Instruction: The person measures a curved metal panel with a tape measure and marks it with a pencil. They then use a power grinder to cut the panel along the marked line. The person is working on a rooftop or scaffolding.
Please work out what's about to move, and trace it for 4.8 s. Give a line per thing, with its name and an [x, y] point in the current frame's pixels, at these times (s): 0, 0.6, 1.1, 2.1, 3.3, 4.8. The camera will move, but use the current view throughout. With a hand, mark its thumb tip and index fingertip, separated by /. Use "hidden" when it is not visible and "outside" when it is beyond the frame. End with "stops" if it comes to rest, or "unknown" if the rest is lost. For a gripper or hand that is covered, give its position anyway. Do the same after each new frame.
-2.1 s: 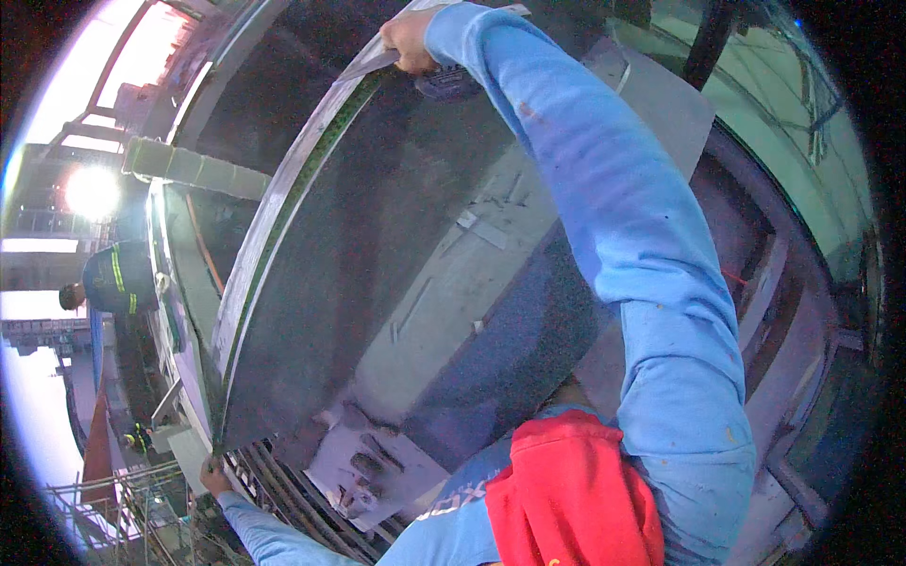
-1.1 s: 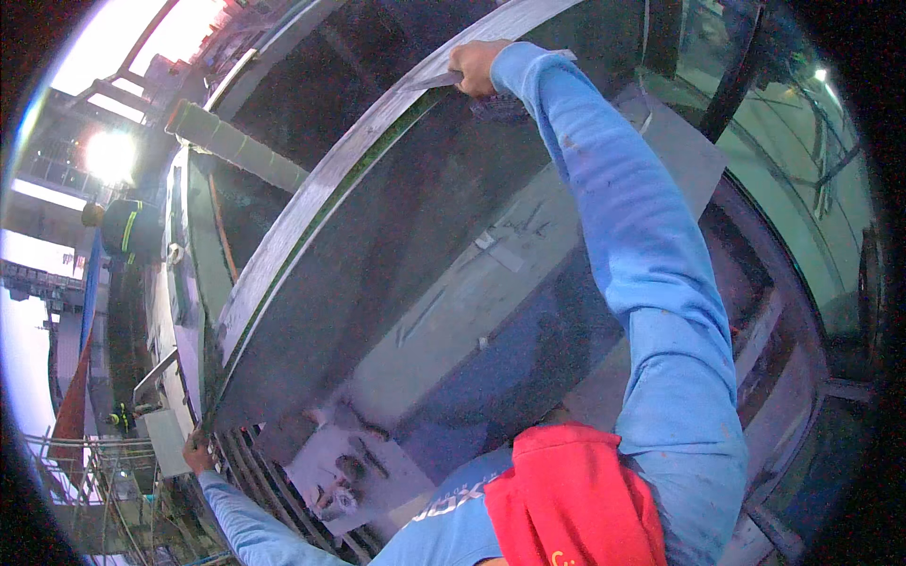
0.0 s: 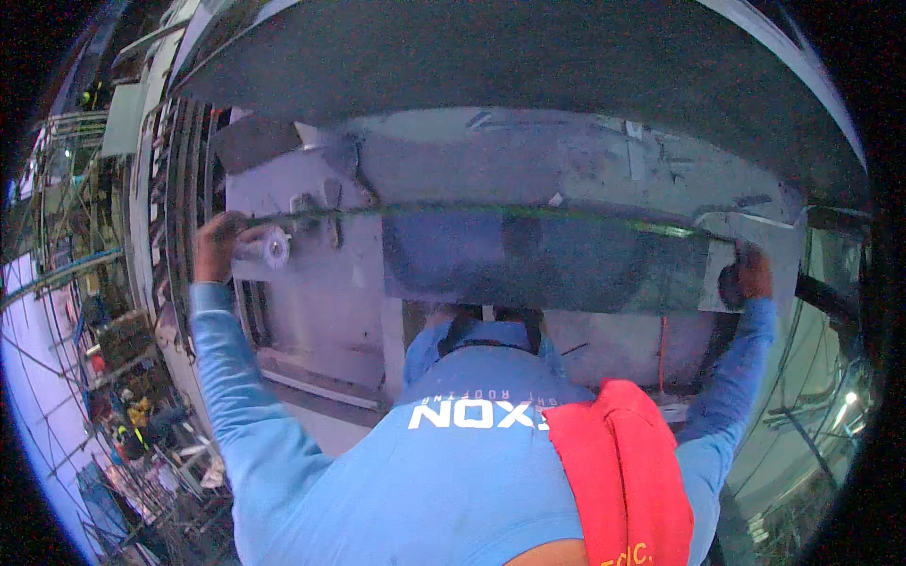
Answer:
tape measure with black case and green blade: [732, 286] [700, 346] [706, 311] [703, 268] [705, 265] [523, 171]
slim silver pointed marking tool: [716, 238] [710, 285] [714, 281] [721, 239] [748, 240] hidden
left hand: [232, 225]/[236, 214] [386, 216]/[381, 212] [355, 203]/[344, 208] [355, 210]/[342, 209] unknown
right hand: [737, 269]/[742, 247] [721, 306]/[731, 305] [709, 284]/[715, 280] [693, 243]/[699, 233] [698, 235]/[707, 233] [503, 158]/[505, 143]

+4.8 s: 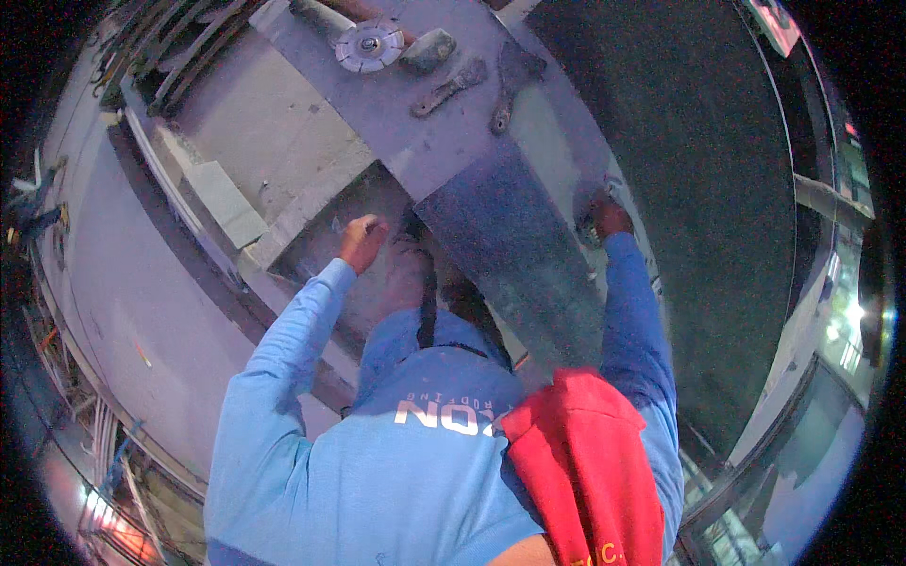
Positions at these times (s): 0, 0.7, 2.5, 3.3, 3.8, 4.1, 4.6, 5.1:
tape measure with black case and green blade: [590, 226] [597, 217] [597, 217] [594, 208] [580, 223] [578, 229] [588, 186] [611, 192]
slim silver pointed marking tool: hidden [555, 327] [519, 260] [560, 269] stops
left hand: [386, 227]/[385, 223] [402, 208]/[395, 203] [418, 199]/[423, 177] [436, 190]/[436, 174] [575, 241]/[578, 194] [582, 259]/[591, 197] [583, 203]/[581, 198] [667, 170]/[658, 199]
right hand: [592, 206]/[600, 198] [539, 330]/[547, 332] [501, 279]/[519, 263] [571, 210]/[599, 194] [603, 222]/[572, 199] [597, 227]/[582, 214] [833, 171]/[830, 167] [802, 83]/[797, 80]

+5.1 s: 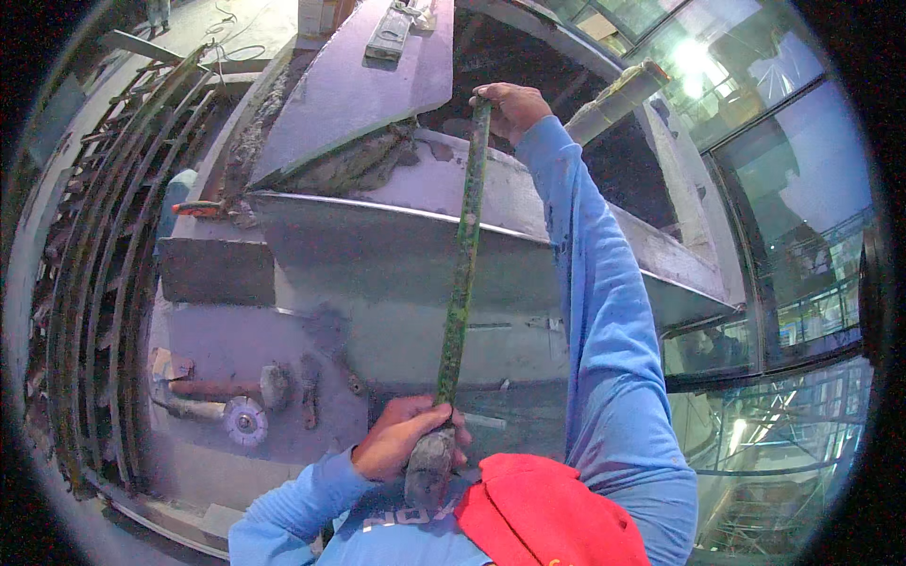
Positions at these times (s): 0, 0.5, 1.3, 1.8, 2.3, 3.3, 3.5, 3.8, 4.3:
tape measure with black case and green blade: [429, 464] [410, 478] [437, 469] [438, 466] [434, 466] [406, 397] [406, 397] [409, 399] [419, 395]
left hand: [445, 410]/[457, 425] [430, 402]/[450, 422] [452, 408]/[474, 425] [455, 408]/[476, 424] [454, 409]/[473, 426] [429, 314]/[450, 332] [429, 315]/[449, 334] [434, 315]/[451, 335] [444, 308]/[461, 326]
right hand: [481, 93]/[475, 93] [471, 103]/[466, 105] [463, 106]/[456, 107] [464, 105]/[456, 105] [460, 103]/[455, 105] [448, 101]/[443, 103] [447, 102]/[443, 103] [449, 102]/[445, 104] [451, 101]/[454, 96]

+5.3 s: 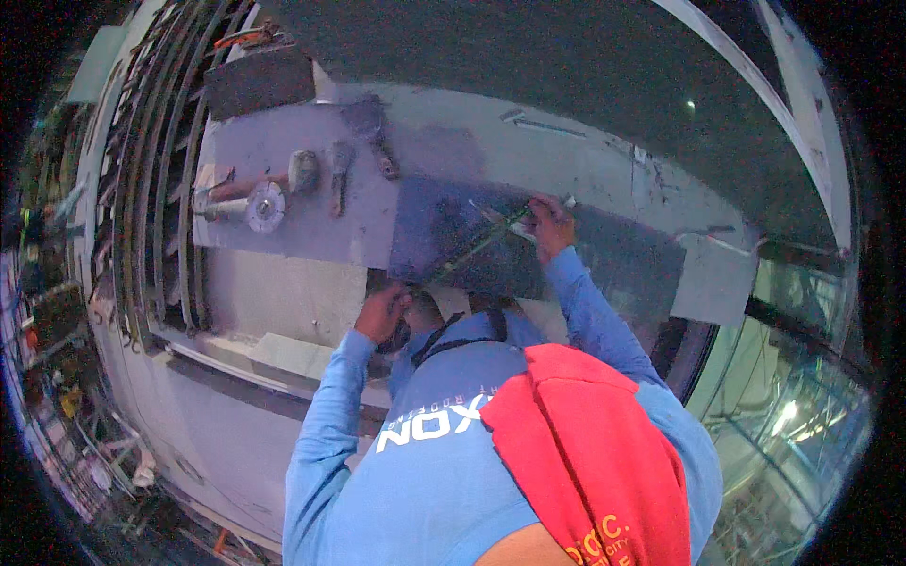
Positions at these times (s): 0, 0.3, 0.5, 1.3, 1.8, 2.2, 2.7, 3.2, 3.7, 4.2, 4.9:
tape measure with black case and green blade: [392, 334] [350, 303] [326, 320] [344, 238] [360, 220] [357, 224] [365, 226] [362, 226] stops
slim silver pointed marking tool: [504, 222] [504, 222] [504, 222] [520, 209] [529, 202] [524, 200] [523, 200] [524, 198] [525, 195] [524, 196] [523, 209]
left hand: [403, 298]/[401, 294] [366, 271]/[366, 268] [339, 287]/[340, 286] [370, 220]/[371, 214] [388, 205]/[389, 202] [392, 205]/[396, 203] [395, 203]/[400, 201] [394, 202]/[402, 200] [397, 201]/[399, 197] stops
right hand: [531, 205]/[530, 198] [504, 229]/[509, 221] [495, 260]/[504, 249] [513, 236]/[516, 224] [508, 213]/[528, 223] [513, 221]/[521, 227] [506, 229]/[517, 233] [514, 221]/[520, 226] [510, 223]/[520, 229] [506, 225]/[516, 231] [525, 255]/[533, 226]

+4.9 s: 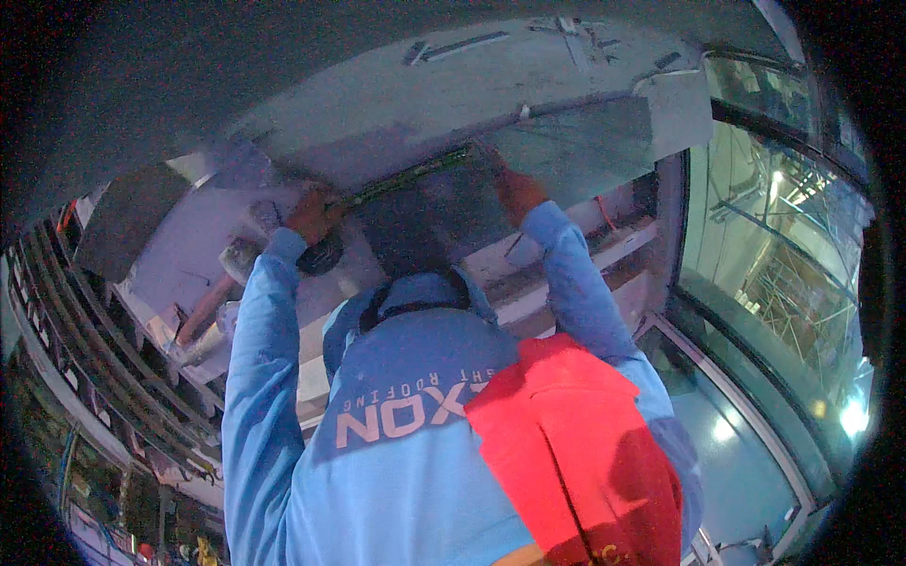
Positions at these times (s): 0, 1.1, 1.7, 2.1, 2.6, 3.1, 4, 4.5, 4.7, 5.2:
tape measure with black case and green blade: [320, 253] [322, 256] [318, 258] [311, 255] [303, 251] [294, 241] [327, 305] [346, 125] [361, 101] [371, 95]
slim silver pointed marking tool: [490, 160] [478, 161] [475, 166] [471, 168] [464, 164] [488, 157] [518, 196] [517, 176] [543, 157] [432, 172]
left hand: [338, 209]/[333, 200] [337, 212]/[331, 201] [336, 213]/[334, 209] [330, 211]/[324, 202] [325, 207]/[321, 200] [313, 203]/[309, 196] [338, 253]/[339, 230] [401, 120]/[391, 98] [428, 102]/[424, 77] [389, 281]/[377, 263]
right hand: [501, 186]/[493, 152] [504, 194]/[481, 159] [487, 198]/[475, 167] [489, 201]/[473, 161] [477, 194]/[467, 162] [492, 191]/[489, 151] [510, 228]/[523, 191] [513, 199]/[510, 162] [544, 187]/[543, 152] [475, 187]/[446, 169]

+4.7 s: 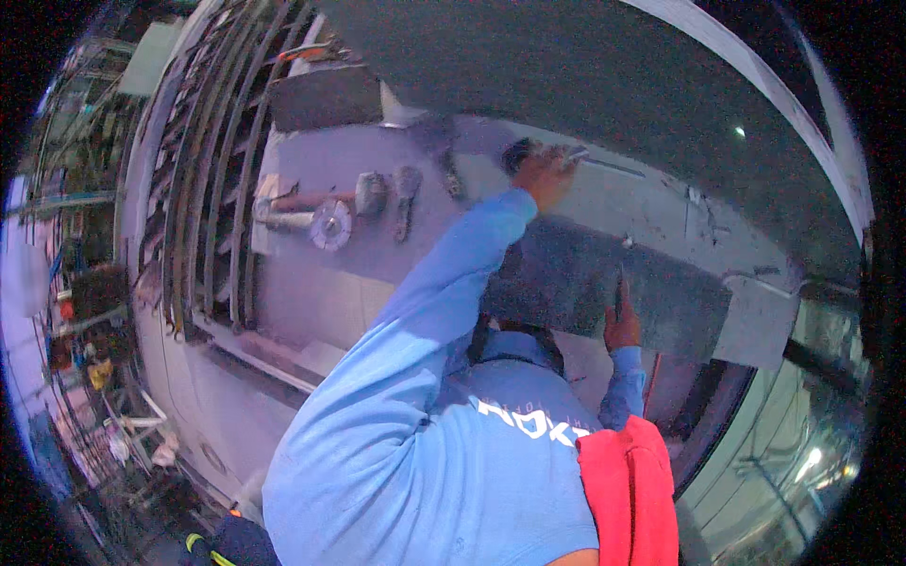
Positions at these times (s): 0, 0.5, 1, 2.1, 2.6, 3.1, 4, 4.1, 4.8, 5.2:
slim silver pointed marking tool: [621, 286] [535, 246] [484, 248] [486, 248] [499, 251] [517, 269] [539, 236] [541, 242] [559, 267] [582, 275]
left hand: [563, 188]/[571, 170] [447, 297]/[450, 277] [393, 261]/[390, 250] [441, 276]/[440, 267] [449, 275]/[452, 263] [459, 275]/[459, 268] [415, 288]/[416, 281] [418, 291]/[418, 284] [477, 345]/[473, 339] [453, 359]/[448, 356]
right hand: [609, 312]/[623, 281] [558, 279]/[546, 250] [494, 260]/[483, 245] [500, 266]/[492, 244] [521, 275]/[517, 253] [533, 299]/[529, 275] [567, 276]/[569, 252] [566, 274]/[567, 253] [580, 293]/[578, 280] [595, 300]/[594, 286]

